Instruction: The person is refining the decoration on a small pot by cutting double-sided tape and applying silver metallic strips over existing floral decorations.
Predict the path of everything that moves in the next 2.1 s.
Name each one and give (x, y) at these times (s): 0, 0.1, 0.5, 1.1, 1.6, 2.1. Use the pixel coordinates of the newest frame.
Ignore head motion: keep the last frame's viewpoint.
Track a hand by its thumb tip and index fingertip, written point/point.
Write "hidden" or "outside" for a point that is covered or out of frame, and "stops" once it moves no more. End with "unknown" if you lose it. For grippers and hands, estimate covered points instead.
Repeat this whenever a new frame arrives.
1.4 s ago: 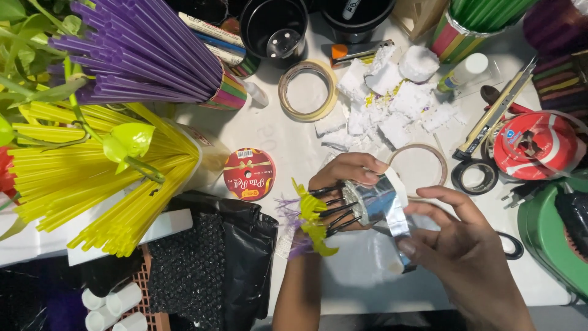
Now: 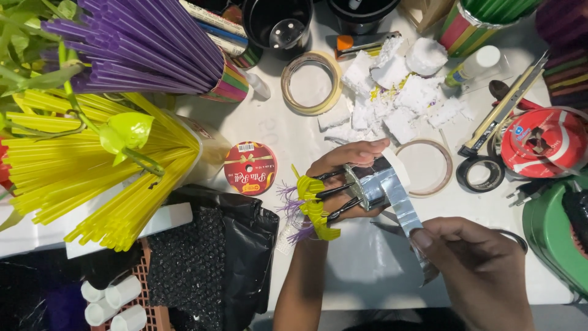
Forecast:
silver metallic strip: (407, 219) (405, 217) (399, 217) (398, 215) (398, 212) (397, 209)
right hand: (417, 234)/(415, 236) (414, 233)/(412, 233) (404, 230)/(405, 230) (401, 228)/(402, 227) (402, 224)/(402, 225) (400, 218)/(402, 217)

